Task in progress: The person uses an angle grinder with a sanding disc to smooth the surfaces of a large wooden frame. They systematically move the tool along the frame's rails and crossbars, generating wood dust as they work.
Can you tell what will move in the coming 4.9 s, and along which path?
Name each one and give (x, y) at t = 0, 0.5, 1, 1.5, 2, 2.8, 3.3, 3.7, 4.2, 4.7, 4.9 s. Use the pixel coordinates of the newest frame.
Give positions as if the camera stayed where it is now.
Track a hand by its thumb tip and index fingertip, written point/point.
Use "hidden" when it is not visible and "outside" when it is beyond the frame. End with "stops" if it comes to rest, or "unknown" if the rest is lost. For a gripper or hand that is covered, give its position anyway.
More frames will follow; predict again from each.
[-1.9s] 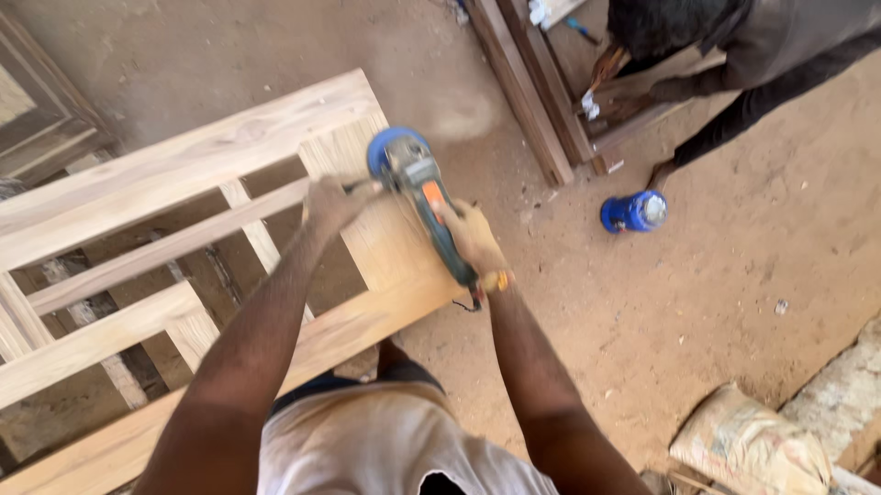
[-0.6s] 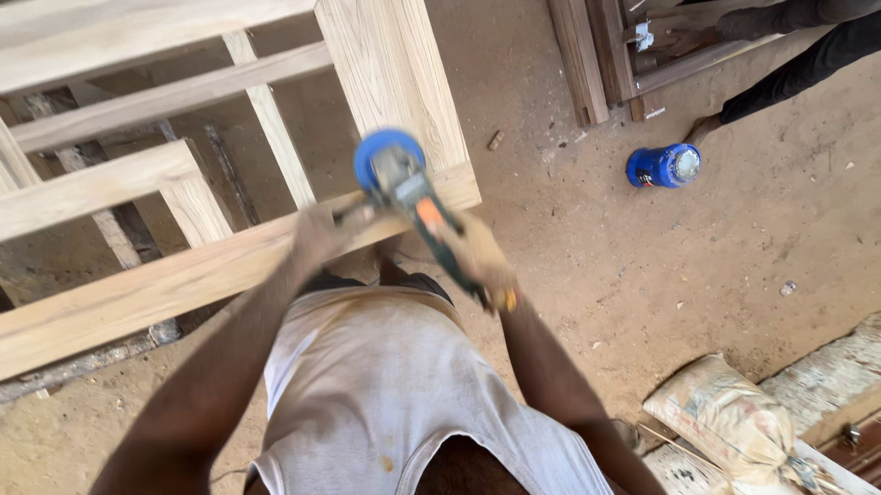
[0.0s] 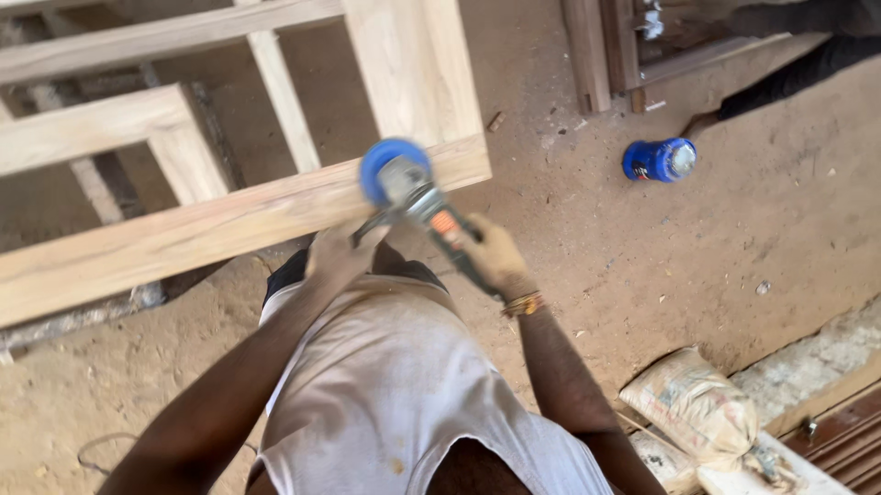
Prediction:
angle grinder with blue sanding disc: (431, 212) (419, 235) (161, 283) (106, 211) (361, 244) (538, 281) (490, 296) (340, 287) (232, 270) (147, 238) (116, 225)
left hand: (389, 226)/(373, 215) (368, 249)/(364, 247) (147, 323)/(151, 322) (75, 258)/(90, 255) (326, 273)/(320, 277) (476, 279)/(469, 255) (414, 305)/(405, 271) (262, 304)/(254, 272) (153, 261)/(169, 242) (31, 242)/(47, 209) (50, 259)/(64, 241)
right hand: (451, 233)/(460, 221) (435, 255)/(445, 249) (145, 307)/(173, 282) (101, 228)/(163, 215) (382, 263)/(391, 247) (545, 308)/(535, 282) (473, 338)/(475, 300) (350, 357)/(358, 319) (210, 350)/(234, 301) (136, 319)/(169, 268) (108, 307)/(135, 233)

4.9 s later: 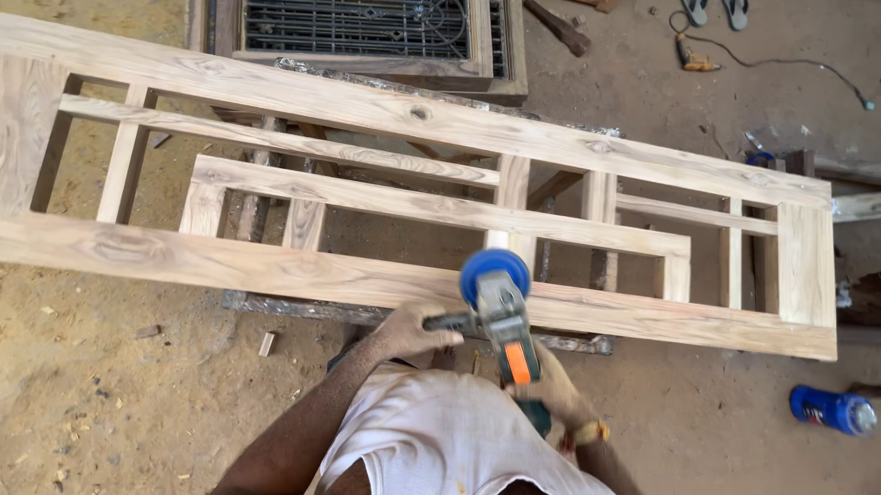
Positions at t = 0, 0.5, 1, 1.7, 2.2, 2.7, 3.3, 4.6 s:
angle grinder with blue sanding disc: (509, 334) (382, 215) (413, 177) (563, 202) (270, 163) (205, 210) (211, 269) (436, 203)
left hand: (456, 341)/(447, 326) (332, 243)/(325, 227) (361, 180)/(358, 183) (524, 186)/(497, 195) (213, 176)/(221, 183) (156, 245)/(165, 248) (155, 307)/(165, 301) (392, 203)/(382, 225)
right hand: (505, 393)/(506, 340) (395, 229)/(403, 229) (428, 188)/(432, 189) (574, 217)/(565, 213) (282, 168)/(303, 167) (203, 216)/(244, 213) (213, 277)/(250, 257) (448, 218)/(450, 213)

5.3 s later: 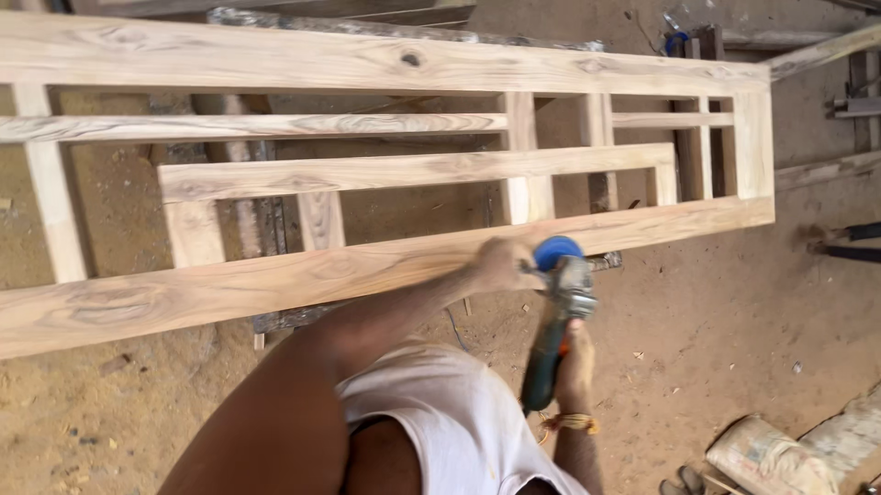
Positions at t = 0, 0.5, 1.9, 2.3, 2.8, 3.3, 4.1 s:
angle grinder with blue sanding disc: (564, 311) (339, 219) (496, 350) (476, 345) (444, 238) (377, 204) (165, 212)
left hand: (543, 288)/(529, 277) (280, 232)/(267, 214) (468, 322)/(464, 309) (441, 327)/(433, 306) (385, 233)/(377, 221) (309, 193)/(307, 177) (74, 244)/(72, 229)
right hand: (576, 321)/(556, 316) (331, 251)/(361, 210) (472, 377)/(488, 360) (478, 376)/(472, 356) (461, 264)/(459, 253) (404, 219)/(402, 217) (211, 236)/(233, 213)

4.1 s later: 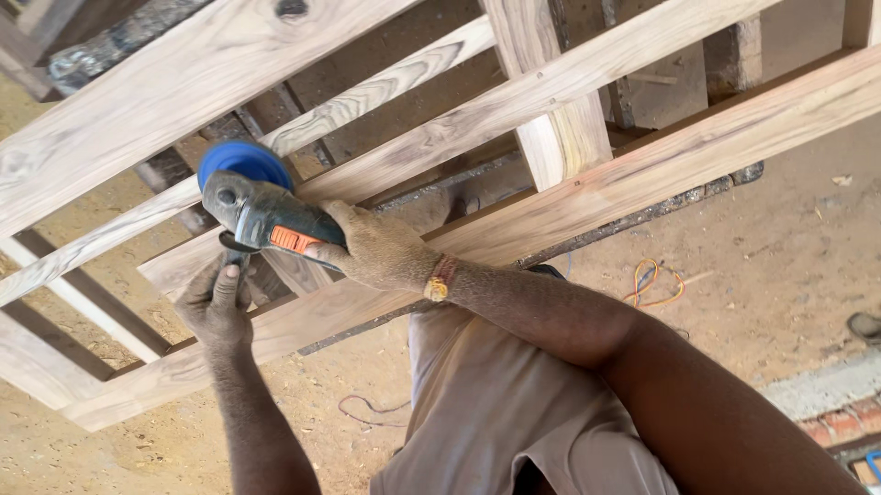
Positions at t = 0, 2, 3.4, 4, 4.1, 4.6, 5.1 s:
angle grinder with blue sanding disc: (275, 223) (758, 289) (751, 291) (743, 293) (753, 299) (792, 324) (827, 361)
large pale wooden frame with crossbars: (420, 151) (420, 151) outside outside (659, 17) (627, 45) (588, 60)
left hand: (232, 268)/(225, 252) (641, 169)/(648, 113) (549, 104)/(619, 6) (509, 31)/(466, 36) (513, 2)/outside outside outside
right hand: (312, 253)/(328, 205) (709, 305)/(722, 296) (713, 296)/(720, 292) (716, 298)/(721, 297) (724, 304)/(731, 303) (759, 330)/(764, 326) (789, 363)/(790, 358)

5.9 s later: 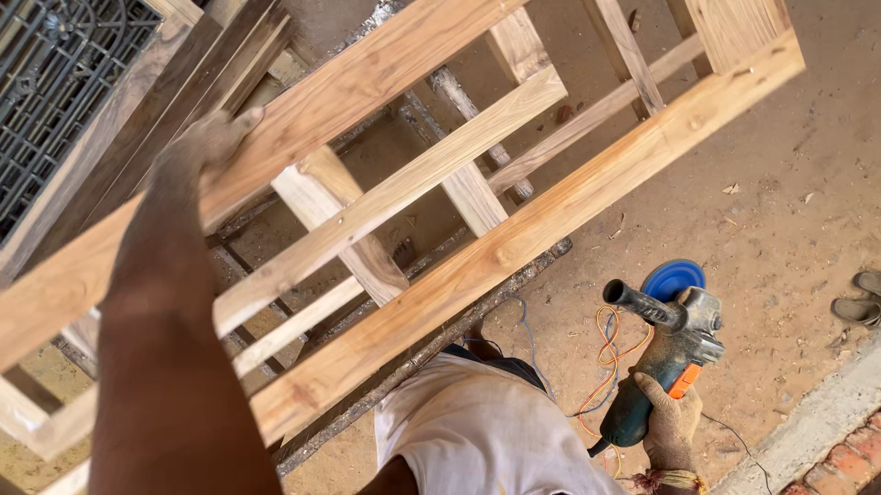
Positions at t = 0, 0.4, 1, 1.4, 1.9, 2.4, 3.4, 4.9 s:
angle grinder with blue sanding disc: (674, 359) (655, 346) (526, 348) (493, 365) (407, 394) (267, 444) (340, 400) (264, 417)
large pale wooden frame with crossbars: (324, 245) (348, 216) stops
left hand: (259, 109)/(233, 128) (115, 234)/(101, 235) (470, 397)/(449, 377) (451, 394)/(440, 385) (388, 422)/(387, 419) (278, 468)/(292, 461) (336, 435)/(345, 428) (264, 458)/(279, 451)
right hand: (640, 377)/(648, 365) (625, 369)/(630, 355) (534, 391)/(539, 348) (521, 400)/(506, 362) (430, 429)/(421, 383) (289, 469)/(296, 430) (359, 408)/(374, 383) (285, 415)/(306, 387)

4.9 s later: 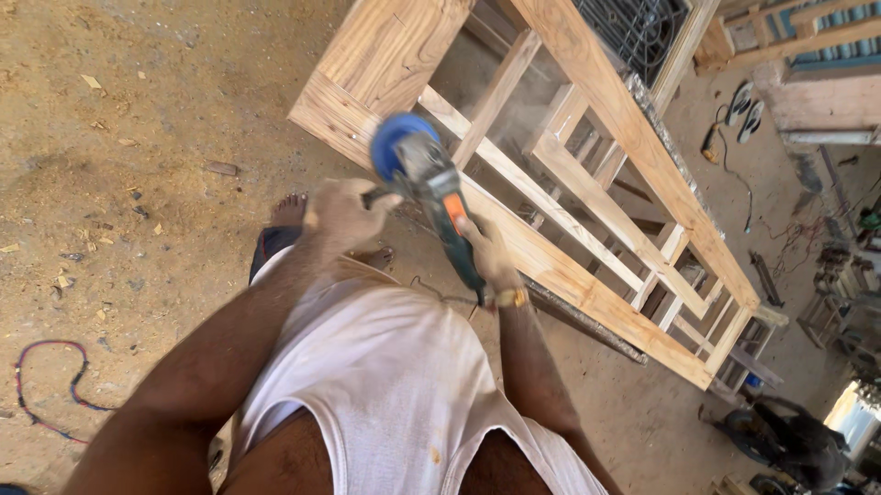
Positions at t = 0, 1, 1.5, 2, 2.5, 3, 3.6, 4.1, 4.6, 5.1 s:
angle grinder with blue sanding disc: (439, 193) (409, 193) (417, 188) (445, 192) (416, 161) (396, 140) (437, 200) (376, 150) (363, 188) (284, 150)
left hand: (398, 201)/(379, 206) (362, 206)/(342, 215) (374, 199)/(356, 208) (404, 200)/(386, 206) (370, 170)/(348, 180) (347, 153)/(331, 165) (393, 199)/(378, 198) (316, 152)/(306, 151) (312, 182)/(298, 180) (217, 169)/(203, 163)
right hand: (459, 218)/(451, 219) (432, 214)/(436, 214) (440, 209)/(437, 208) (467, 217)/(452, 221) (441, 184)/(437, 187) (421, 163)/(419, 171) (454, 223)/(447, 216) (395, 179)/(397, 183) (374, 211)/(381, 208) (301, 173)/(326, 170)

